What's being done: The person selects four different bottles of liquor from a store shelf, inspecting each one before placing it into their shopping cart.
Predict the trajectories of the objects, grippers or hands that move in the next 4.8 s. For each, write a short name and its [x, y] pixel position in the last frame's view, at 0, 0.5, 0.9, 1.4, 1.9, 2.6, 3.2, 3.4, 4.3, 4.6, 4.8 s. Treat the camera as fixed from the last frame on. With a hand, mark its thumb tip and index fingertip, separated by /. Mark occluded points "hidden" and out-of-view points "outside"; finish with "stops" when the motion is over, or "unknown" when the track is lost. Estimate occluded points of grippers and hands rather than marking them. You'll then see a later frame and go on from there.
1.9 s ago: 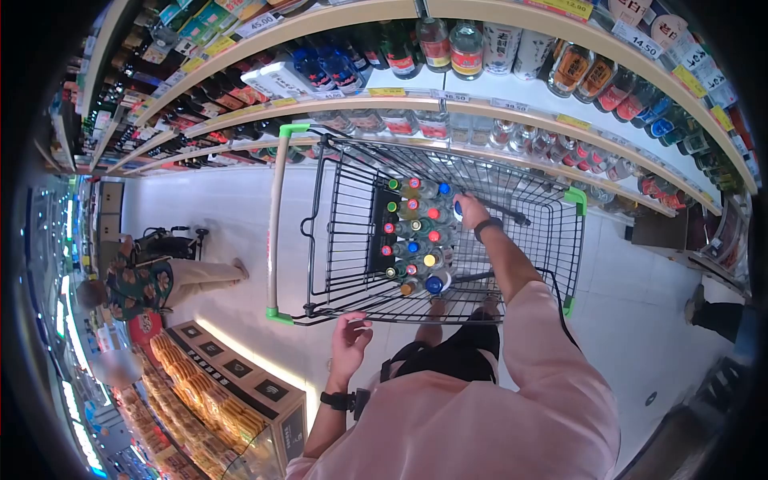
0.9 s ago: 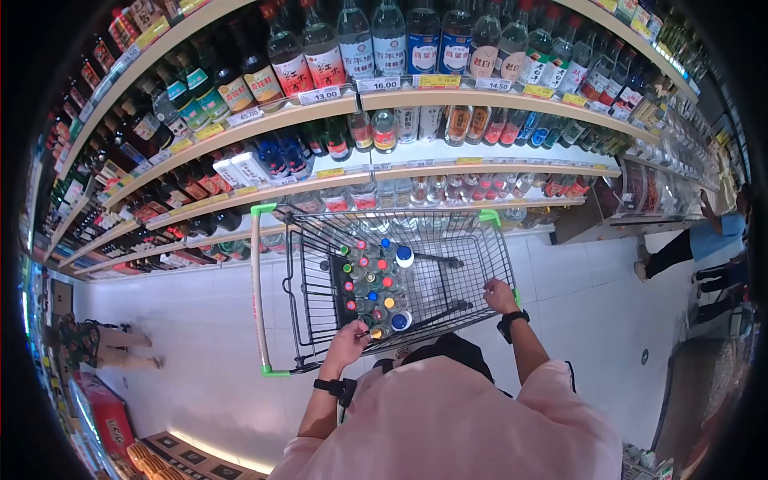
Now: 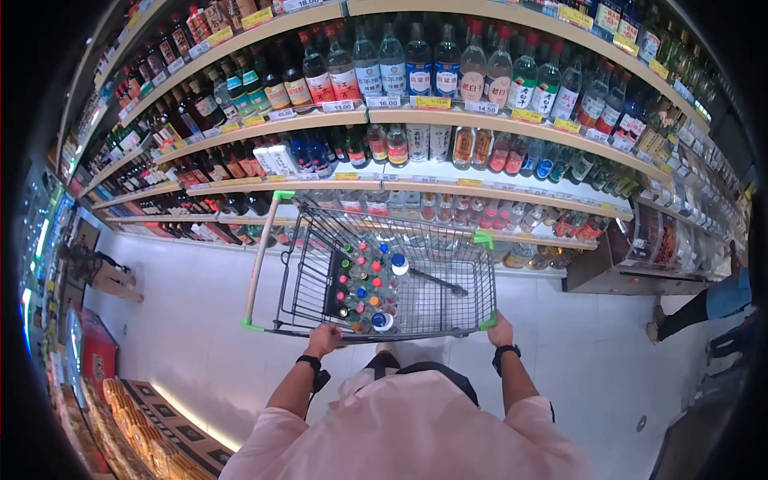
wire shopping cart with green corners: [386, 274] [380, 277] [363, 276] [342, 269] [324, 267] [308, 256] stops
left hand: [341, 335]/[339, 334] [334, 338]/[333, 336] [313, 335]/[312, 333] [293, 326]/[293, 326] [275, 316]/[275, 316] [261, 308]/[260, 307] [263, 281]/[263, 279] [265, 272]/[266, 268] [289, 270]/[287, 266] [291, 257]/[288, 252] [288, 255]/[286, 251]
right hand: [489, 322]/[493, 312] [484, 324]/[488, 314] [458, 321]/[467, 316] [426, 315]/[442, 312] [415, 299]/[423, 307] [400, 293]/[413, 303] [393, 246]/[393, 248] [396, 215]/[395, 215] [389, 130]/[395, 128] [388, 144]/[396, 139] [385, 150]/[389, 142]

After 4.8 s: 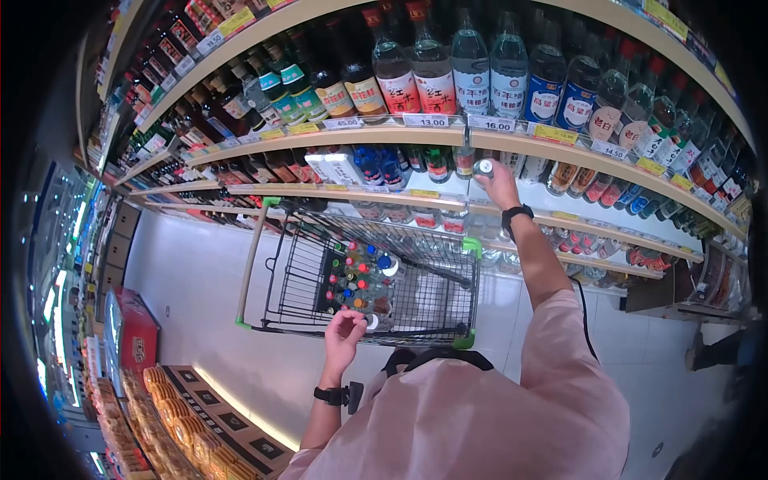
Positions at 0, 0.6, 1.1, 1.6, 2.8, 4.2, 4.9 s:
clear bottle with red and yellow label: [484, 176] [423, 203] [309, 247] [281, 254] [213, 276] [382, 287] [386, 284]
left hand: [364, 322]/[361, 317] [329, 299]/[326, 294] [298, 285]/[298, 272] [269, 281]/[282, 257] [262, 279]/[274, 261] [281, 330]/[280, 319] [297, 320]/[297, 311]
right hand: [479, 176]/[483, 165] [407, 191]/[422, 179] [297, 227]/[308, 213] [266, 203]/[279, 205] [218, 279]/[217, 259] [389, 290]/[390, 281] [395, 287]/[396, 279]

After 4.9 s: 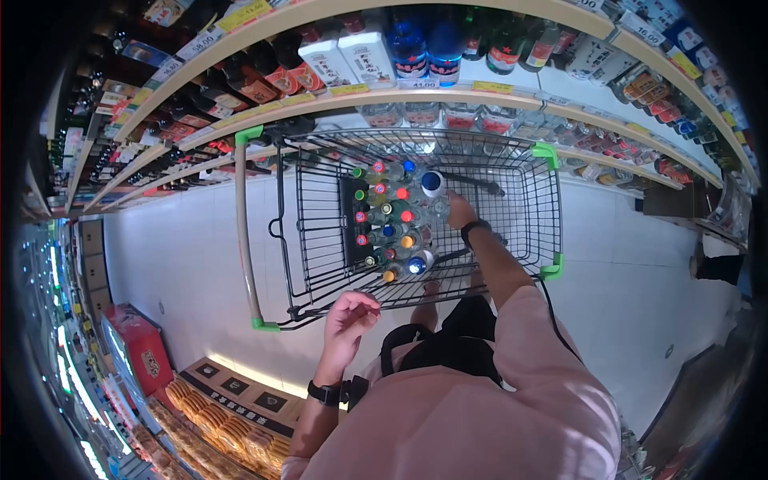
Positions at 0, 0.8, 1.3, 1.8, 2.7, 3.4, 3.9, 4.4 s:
green bottle with red label and gold cap: [506, 46] [506, 46] [506, 46] [509, 50] [521, 58] [600, 122] [565, 132] [546, 162]
left hand: [373, 318]/[370, 305] [420, 278]/[415, 256] [454, 268]/[450, 249] [470, 291]/[462, 275] [429, 313]/[423, 301] [517, 236]/[504, 169] [567, 267]/[521, 180] [483, 289]/[502, 172]
right hand: [448, 211]/[445, 201] [516, 222]/[518, 217] [550, 164]/[549, 147] [517, 42]/[526, 31] [527, 63]/[532, 44] [654, 31]/[628, 9] [653, 21]/outside outside

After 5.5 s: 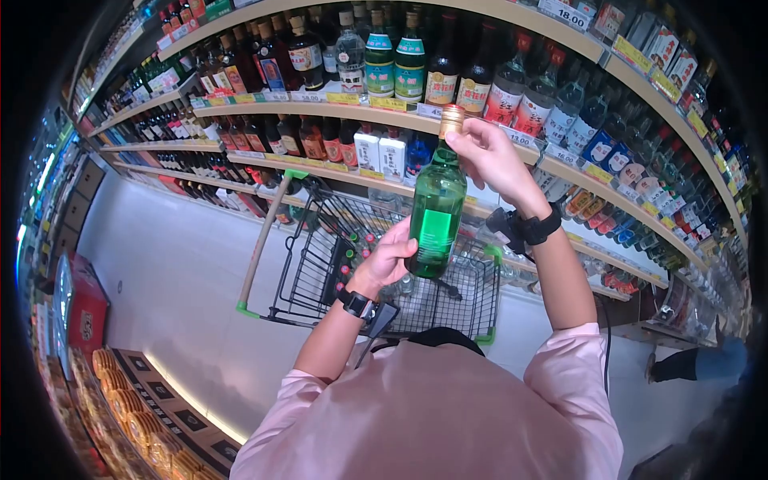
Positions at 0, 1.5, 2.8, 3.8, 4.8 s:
green bottle with red label and gold cap: [438, 206] [412, 304] [393, 297] stops
left hand: [416, 243]/[439, 212] [322, 329]/[324, 309] [324, 308]/[326, 298] [354, 310]/[353, 308] [294, 327]/[291, 311]
right hand: [449, 137]/[451, 143] [413, 303]/[417, 297] [442, 295]/[445, 292] [472, 300]/[470, 302] [478, 326]/[489, 317]

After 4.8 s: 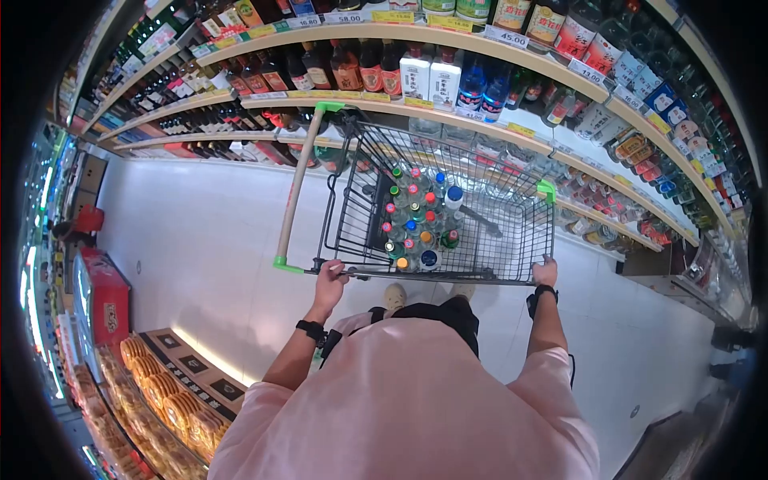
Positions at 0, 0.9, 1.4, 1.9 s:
wire shopping cart with green corners: [432, 209] [404, 206] [397, 203] [411, 191]
left hand: [346, 279]/[340, 261] [310, 266]/[305, 254] [304, 261]/[300, 253] [354, 221]/[352, 212]
right hand: [537, 267]/[545, 257] [505, 257]/[513, 254] [495, 248]/[501, 247] [504, 153]/[508, 145]

